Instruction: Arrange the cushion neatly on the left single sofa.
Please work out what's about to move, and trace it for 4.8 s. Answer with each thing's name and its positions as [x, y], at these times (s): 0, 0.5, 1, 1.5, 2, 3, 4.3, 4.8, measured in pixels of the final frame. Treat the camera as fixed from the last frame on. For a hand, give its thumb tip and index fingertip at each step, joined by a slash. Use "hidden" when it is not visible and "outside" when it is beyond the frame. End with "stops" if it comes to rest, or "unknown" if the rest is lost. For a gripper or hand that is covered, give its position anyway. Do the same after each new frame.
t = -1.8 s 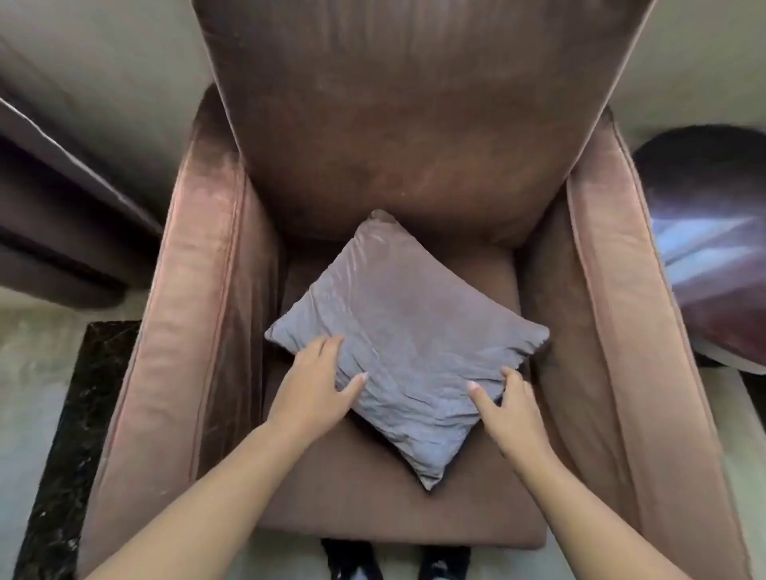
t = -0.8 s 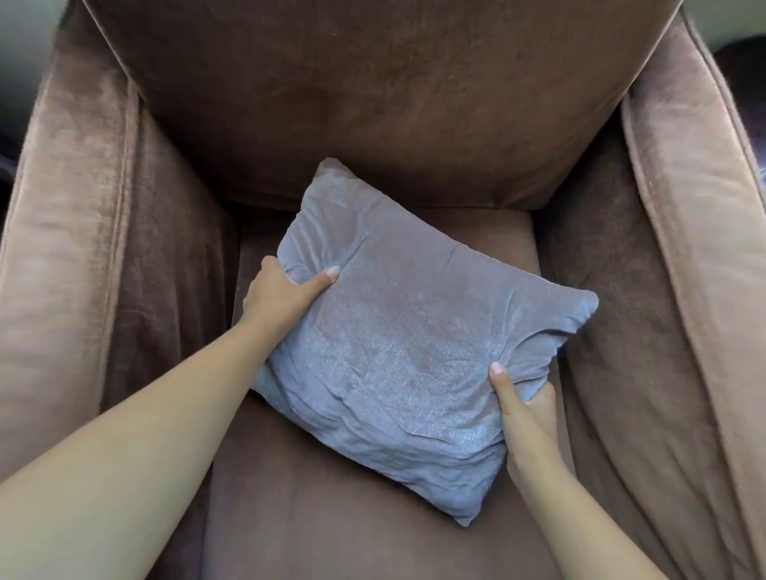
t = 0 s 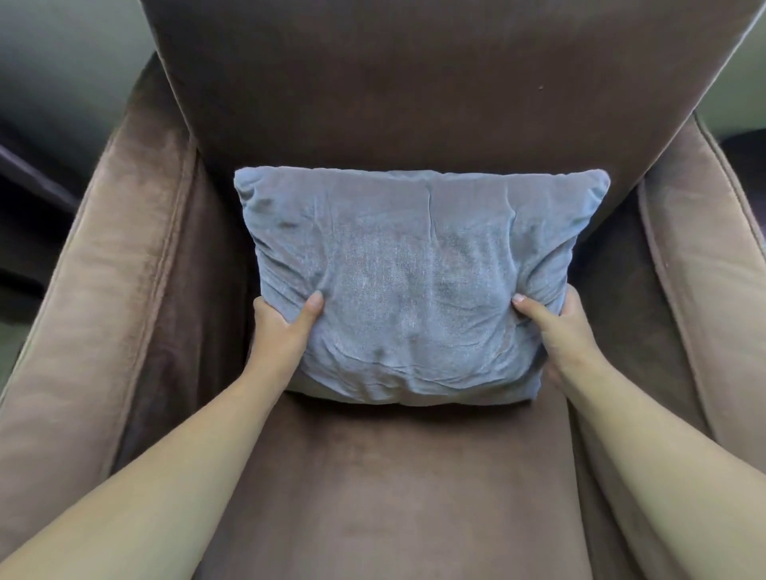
left hand: [325, 294]/[290, 289] [329, 342]/[280, 318] [370, 369]/[300, 348] [342, 367]/[291, 355] [332, 355]/[289, 349] [450, 308]/[459, 243] [506, 287]/[552, 222] [416, 285]/[456, 214]
right hand: [513, 296]/[530, 274] [479, 312]/[502, 259] [340, 325]/[303, 274] [329, 298]/[295, 251] [328, 272]/[301, 211] [476, 308]/[521, 250] [479, 377]/[538, 365] [451, 351]/[527, 310]

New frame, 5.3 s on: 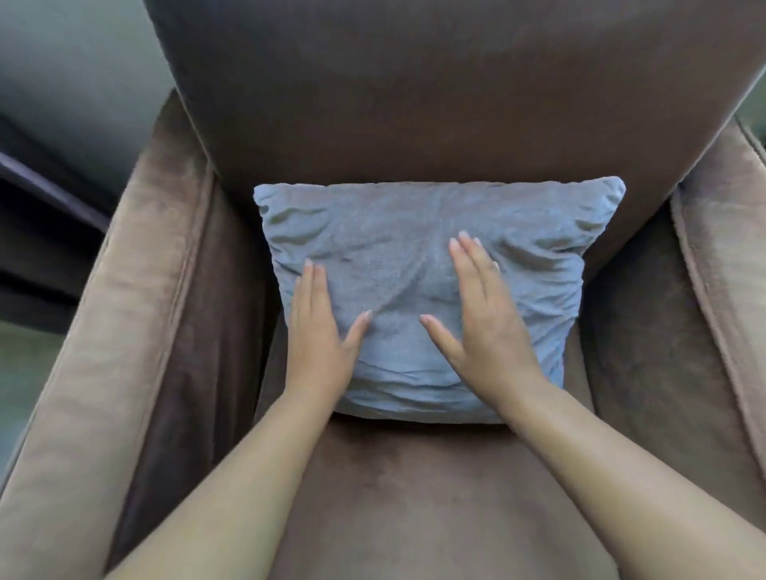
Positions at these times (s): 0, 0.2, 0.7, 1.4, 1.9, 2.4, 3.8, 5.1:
wrinkled gray velvet cushion: [429, 297] [424, 298] [380, 309] [366, 293] [408, 301] [410, 302] [441, 285] [457, 309]
left hand: [368, 310]/[317, 263] [327, 337]/[282, 315] [282, 400]/[287, 382] [277, 423]/[284, 426] [280, 396]/[266, 387] [297, 178]/[257, 157] [573, 221]/[567, 190] [590, 234]/[577, 198]
right hand: [424, 317]/[454, 247] [335, 265]/[340, 216] [258, 197]/[269, 175] [258, 151]/[267, 150] [310, 200]/[307, 171] [562, 206]/[579, 181] [587, 398]/[585, 392] [581, 417]/[587, 406]

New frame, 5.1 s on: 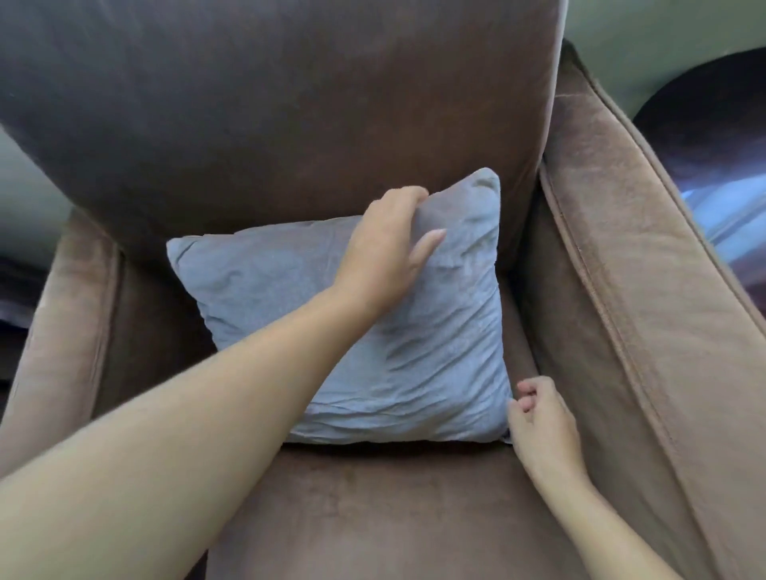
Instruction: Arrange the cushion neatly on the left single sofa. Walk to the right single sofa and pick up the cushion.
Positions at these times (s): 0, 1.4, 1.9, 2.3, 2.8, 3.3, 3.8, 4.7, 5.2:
wrinkled gray velvet cushion: [365, 325] [364, 327] [357, 335] [366, 310] [366, 310] [366, 310] [366, 310] hidden hidden
left hand: [441, 232]/[427, 201] [192, 262]/[198, 276] [175, 263]/[155, 268] outside unknown
right hand: [510, 405]/[517, 392] [446, 214]/[460, 222] [454, 216]/[497, 213] outside/[434, 12] unknown

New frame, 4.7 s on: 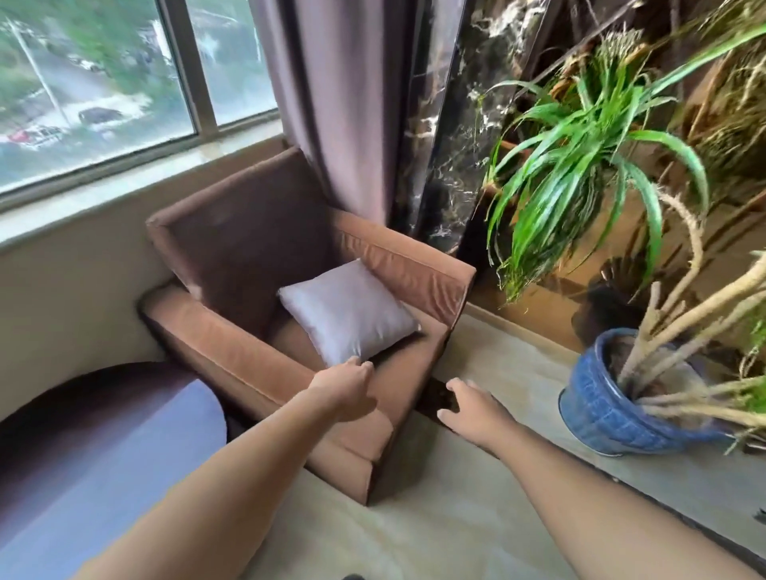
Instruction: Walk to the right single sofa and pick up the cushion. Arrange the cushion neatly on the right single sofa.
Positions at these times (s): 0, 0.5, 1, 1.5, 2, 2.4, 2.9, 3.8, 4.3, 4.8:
plump gray square cushion: [348, 312] [348, 312] [348, 312] [348, 312] [357, 312] [354, 302] [318, 278] stops
left hand: [372, 398]/[362, 378] [402, 316]/[386, 306] [399, 302]/[377, 307] [355, 306]/[334, 313] [326, 309]/[297, 330] [327, 305]/[312, 320] [311, 293]/[287, 310] [245, 265]/[250, 271] [241, 281]/[248, 281] [244, 273]/[250, 282]
right hand: [441, 409]/[450, 393] [446, 311]/[447, 302] [429, 281]/[424, 275] [388, 281]/[386, 272] [373, 282]/[375, 293] [368, 276]/[363, 280] [341, 257]/[333, 257] [313, 219]/[313, 224] [318, 221]/[320, 223] [311, 222]/[316, 227]

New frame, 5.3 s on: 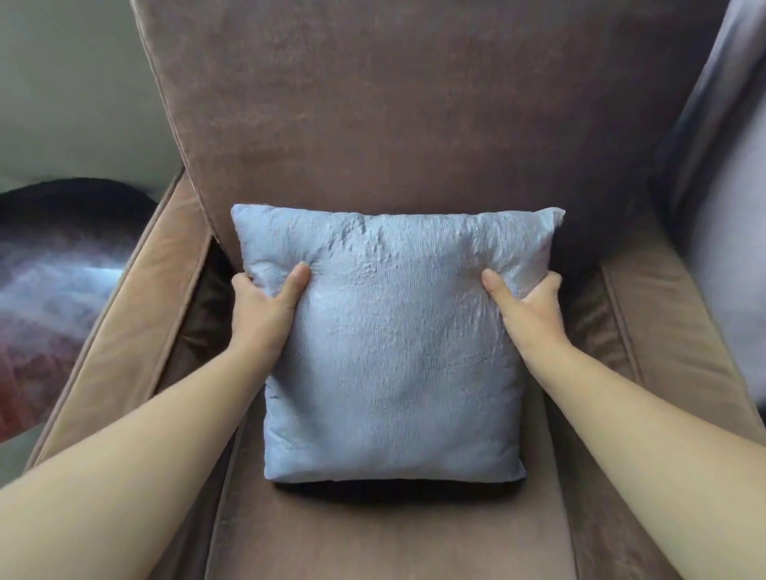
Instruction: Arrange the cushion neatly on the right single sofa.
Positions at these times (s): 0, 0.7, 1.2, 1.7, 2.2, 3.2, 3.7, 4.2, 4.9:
plump gray square cushion: [395, 343] [393, 340] [393, 345] [398, 342] [392, 344] [394, 339] [385, 356] [382, 354] [343, 351]
left hand: [306, 265]/[266, 272] [354, 359]/[317, 267] [347, 423]/[281, 348] [338, 448]/[296, 401] [328, 432]/[326, 456] [312, 463]/[324, 478] [253, 216]/[234, 230] [280, 381]/[284, 379] [270, 462]/[258, 476]
right hand: [482, 273]/[522, 275] [437, 359]/[469, 268] [453, 429]/[502, 353] [442, 447]/[510, 401] [487, 412]/[489, 426] [463, 468]/[450, 475] [511, 233]/[526, 209] [328, 245]/[352, 241] [252, 207]/[257, 210]

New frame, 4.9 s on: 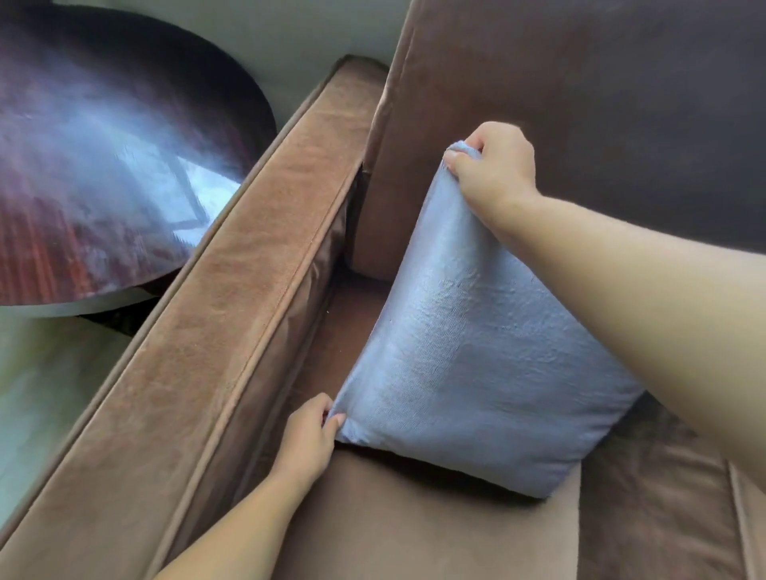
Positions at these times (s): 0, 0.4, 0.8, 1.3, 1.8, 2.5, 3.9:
plump gray square cushion: [497, 341] [512, 344] [555, 347] [538, 358] [549, 369] [529, 348] [630, 364]
left hand: [340, 416]/[328, 428] [338, 426]/[328, 424] [619, 357]/[610, 336] [717, 314]/[713, 265] [714, 278]/[698, 270] [441, 382]/[356, 320] [548, 455]/[484, 370]
right hand: [455, 153]/[461, 158] [458, 243]/[490, 178] [623, 364]/[680, 339] [553, 492]/[554, 476] [555, 496]/[577, 517] [601, 429]/[618, 389] [700, 521]/[694, 488]

